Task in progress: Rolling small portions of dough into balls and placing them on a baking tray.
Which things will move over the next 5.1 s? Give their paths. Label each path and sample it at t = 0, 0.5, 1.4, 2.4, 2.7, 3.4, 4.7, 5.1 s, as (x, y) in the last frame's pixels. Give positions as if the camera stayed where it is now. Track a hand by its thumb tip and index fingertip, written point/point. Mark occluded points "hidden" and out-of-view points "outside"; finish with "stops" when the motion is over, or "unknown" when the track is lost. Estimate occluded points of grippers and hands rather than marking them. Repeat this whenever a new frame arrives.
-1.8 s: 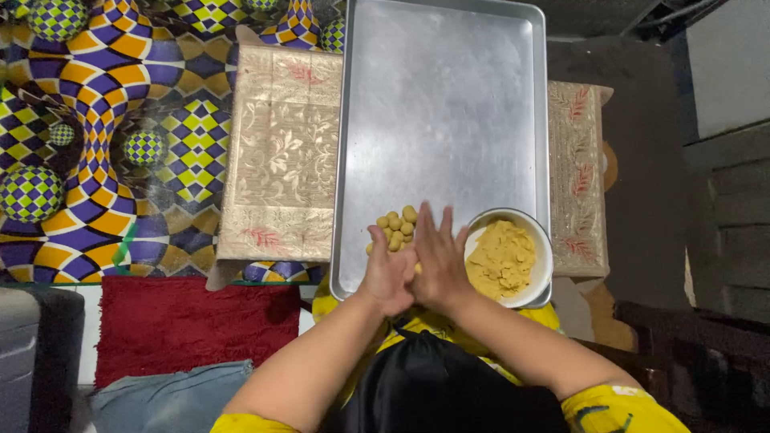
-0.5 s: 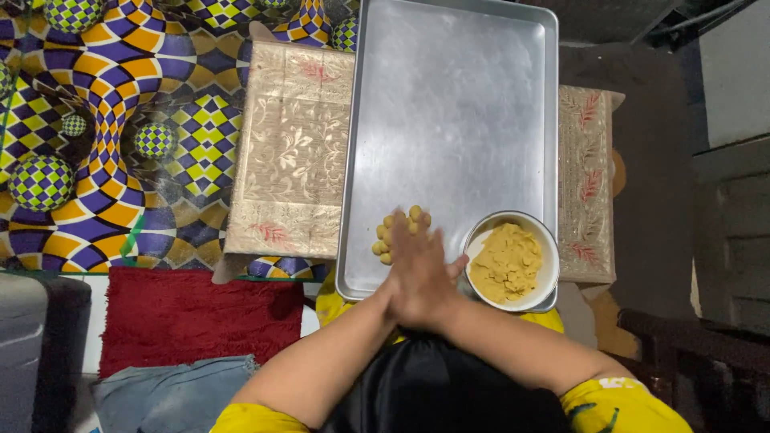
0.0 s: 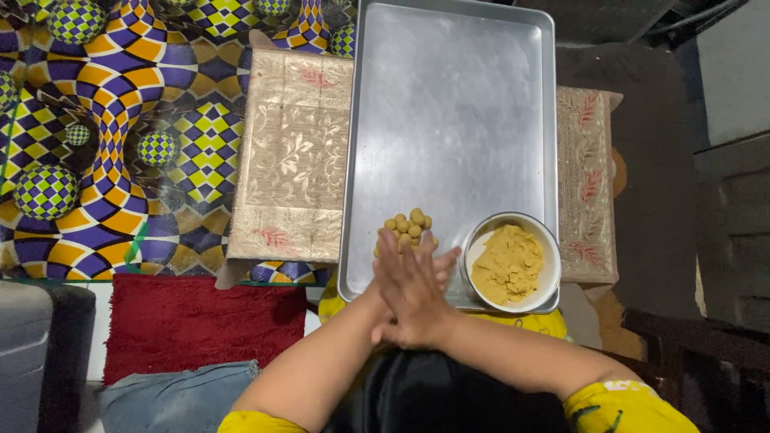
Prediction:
left hand: (372, 220)/(436, 224) (375, 223)/(437, 226) (364, 222)/(437, 223) (371, 215)/(449, 228) (373, 205)/(439, 216) (389, 237)/(446, 239) (389, 245)/(433, 238) (384, 221)/(453, 234)
right hand: (366, 325)/(384, 247) (378, 317)/(383, 248) (394, 317)/(401, 238) (405, 271)/(421, 214) (406, 265)/(411, 208) (380, 307)/(394, 234) (399, 270)/(416, 216) (399, 278)/(415, 217)

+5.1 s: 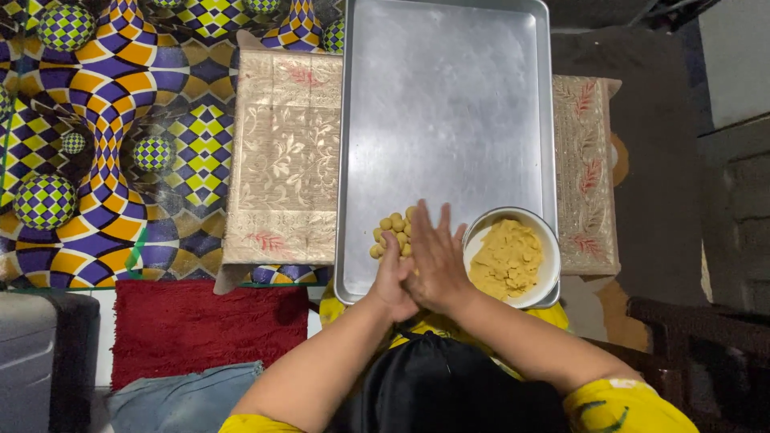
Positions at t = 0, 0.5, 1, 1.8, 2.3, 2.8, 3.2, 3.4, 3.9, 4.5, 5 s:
left hand: (377, 224)/(449, 234) (381, 244)/(427, 235) (383, 303)/(385, 237) (376, 226)/(444, 236) (380, 228)/(444, 233) (385, 235)/(429, 230) (375, 224)/(444, 228) (365, 224)/(430, 223) (374, 226)/(436, 228) (379, 230)/(449, 240) (375, 227)/(446, 234)
right hand: (396, 281)/(409, 219) (389, 289)/(404, 221) (390, 295)/(404, 226) (401, 276)/(416, 213) (399, 275)/(416, 212) (399, 278)/(409, 213) (396, 279)/(408, 215) (384, 315)/(385, 250) (380, 323)/(391, 248) (402, 282)/(420, 216) (403, 281)/(422, 212)

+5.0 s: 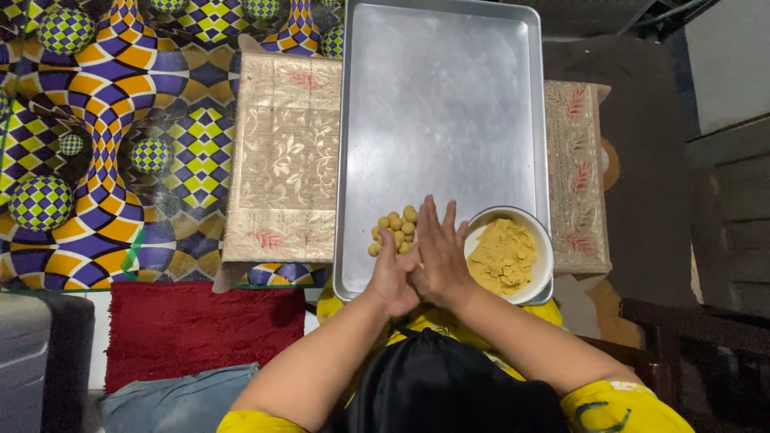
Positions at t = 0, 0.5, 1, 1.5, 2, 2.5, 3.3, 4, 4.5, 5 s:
left hand: (374, 224)/(442, 232) (365, 222)/(440, 221) (378, 225)/(447, 237) (387, 240)/(434, 237) (386, 243)/(421, 243) (383, 246)/(426, 233) (372, 224)/(436, 232) (381, 227)/(422, 244) (436, 270)/(443, 279) (437, 263)/(443, 275)
right hand: (400, 278)/(419, 210) (415, 263)/(429, 204) (398, 276)/(412, 213) (404, 276)/(420, 211) (389, 281)/(413, 209) (389, 287)/(398, 220) (403, 270)/(414, 212) (420, 299)/(407, 282) (426, 252)/(426, 223) (496, 259)/(499, 239)

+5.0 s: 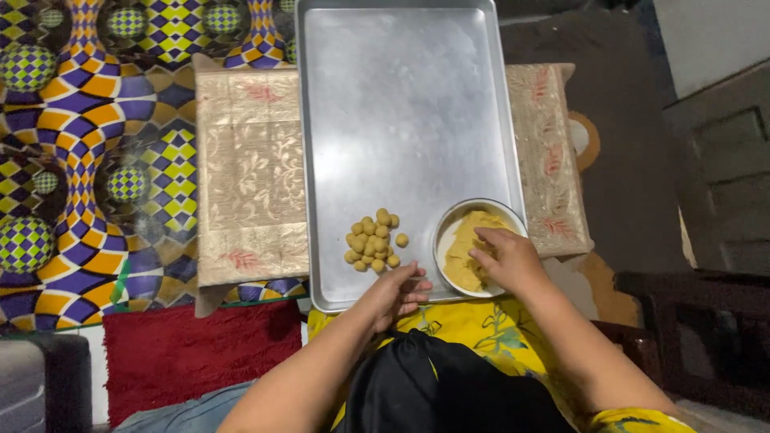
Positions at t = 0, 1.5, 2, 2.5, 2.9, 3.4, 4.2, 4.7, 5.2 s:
left hand: (415, 262)/(425, 273) (412, 258)/(420, 269) (410, 257)/(419, 266) (410, 257)/(419, 267) (410, 258)/(418, 268) (407, 254)/(416, 264) (343, 228)/(397, 242) (358, 236)/(415, 232) (351, 238)/(398, 230)
right hand: (473, 252)/(475, 232) (475, 248)/(477, 246) (465, 248)/(477, 235) (476, 257)/(479, 245) (475, 251)/(474, 243) (471, 251)/(477, 237) (388, 258)/(381, 218) (358, 281)/(366, 219) (356, 329)/(352, 261)

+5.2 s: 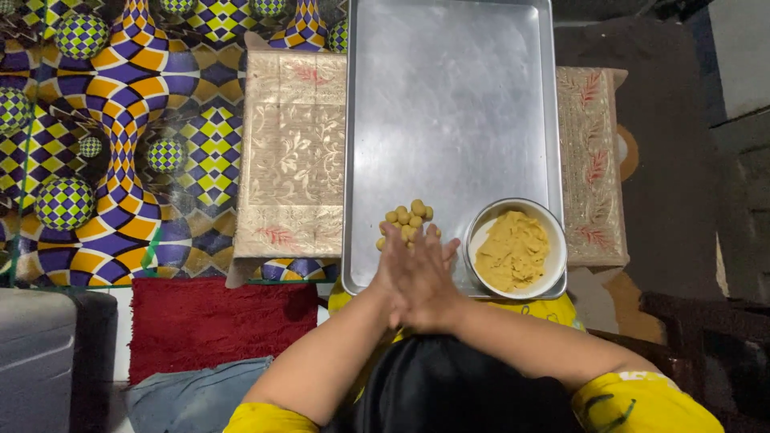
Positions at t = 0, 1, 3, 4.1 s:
left hand: (386, 222)/(433, 219) (380, 285)/(431, 266) (373, 256)/(445, 257) (391, 322)/(419, 261)
right hand: (383, 311)/(385, 244) (398, 309)/(413, 248) (396, 332)/(404, 274) (392, 348)/(397, 295)

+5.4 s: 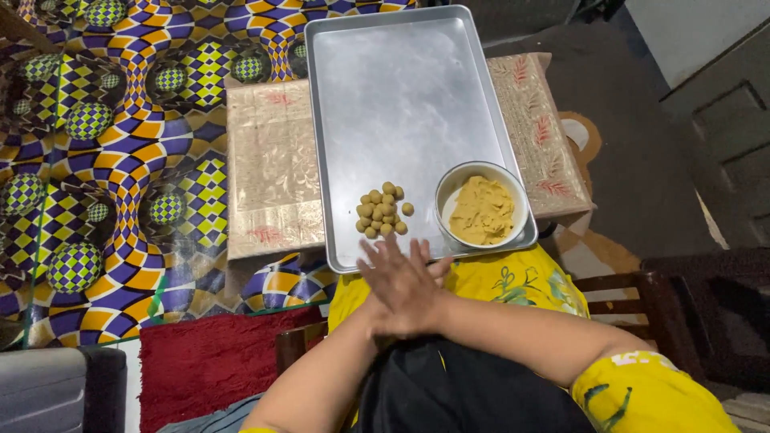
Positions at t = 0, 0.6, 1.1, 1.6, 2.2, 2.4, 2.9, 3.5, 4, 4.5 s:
left hand: (445, 260)/(425, 247) (371, 235)/(425, 239) (358, 236)/(413, 235) (390, 230)/(417, 241) (383, 229)/(416, 238) (379, 226)/(418, 233) (360, 232)/(410, 224) (365, 296)/(374, 241) (356, 237)/(417, 227) (349, 227)/(418, 228)
right hand: (369, 316)/(368, 242) (388, 292)/(377, 235) (402, 278)/(404, 262) (397, 279)/(403, 280) (439, 239)/(435, 229) (483, 209)/(482, 202) (395, 257)/(392, 211) (376, 294)/(378, 237) (371, 318)/(366, 253) (384, 279)/(385, 231)

